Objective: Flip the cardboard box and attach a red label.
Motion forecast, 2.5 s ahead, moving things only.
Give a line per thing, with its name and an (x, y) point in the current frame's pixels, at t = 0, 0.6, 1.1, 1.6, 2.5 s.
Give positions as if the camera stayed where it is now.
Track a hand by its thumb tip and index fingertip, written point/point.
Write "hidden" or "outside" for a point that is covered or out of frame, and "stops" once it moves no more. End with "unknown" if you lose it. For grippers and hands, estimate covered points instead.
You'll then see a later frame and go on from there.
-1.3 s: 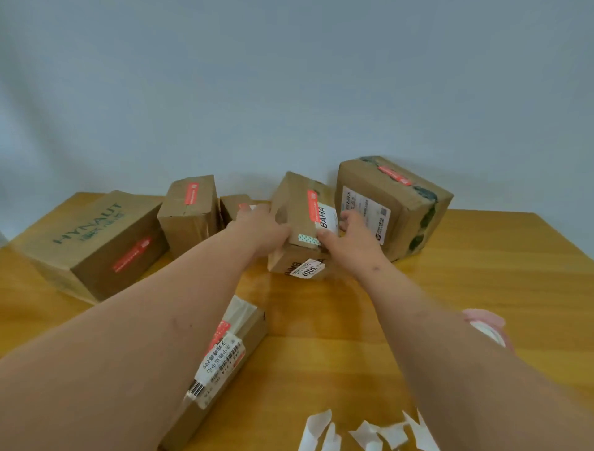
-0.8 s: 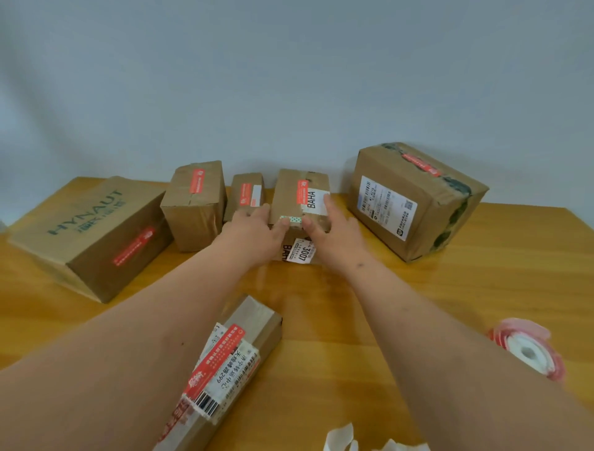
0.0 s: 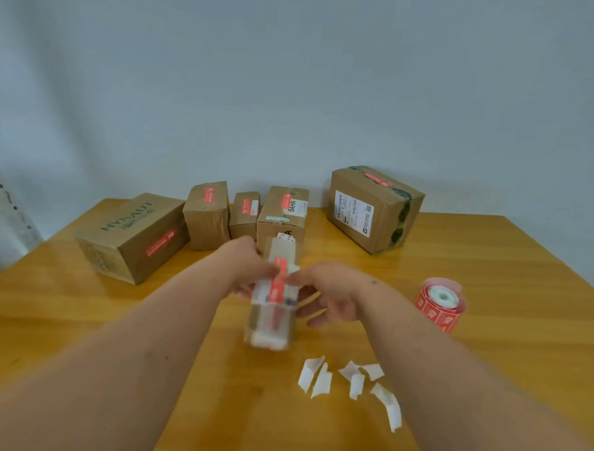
long narrow cardboard box with barcode label: (275, 292) (321, 242) (318, 221) (315, 218) (313, 215)
HYNAUT cardboard box: (133, 236) (133, 236) (133, 236) (159, 207) (163, 202)
left hand: (281, 265)/(269, 265) (256, 218)/(240, 194) (125, 229)/(80, 215) (175, 227)/(158, 216) (188, 223)/(165, 212)
right hand: (282, 283)/(286, 287) (309, 239)/(331, 224) (305, 246)/(324, 212) (306, 239)/(311, 224) (302, 242)/(311, 213)

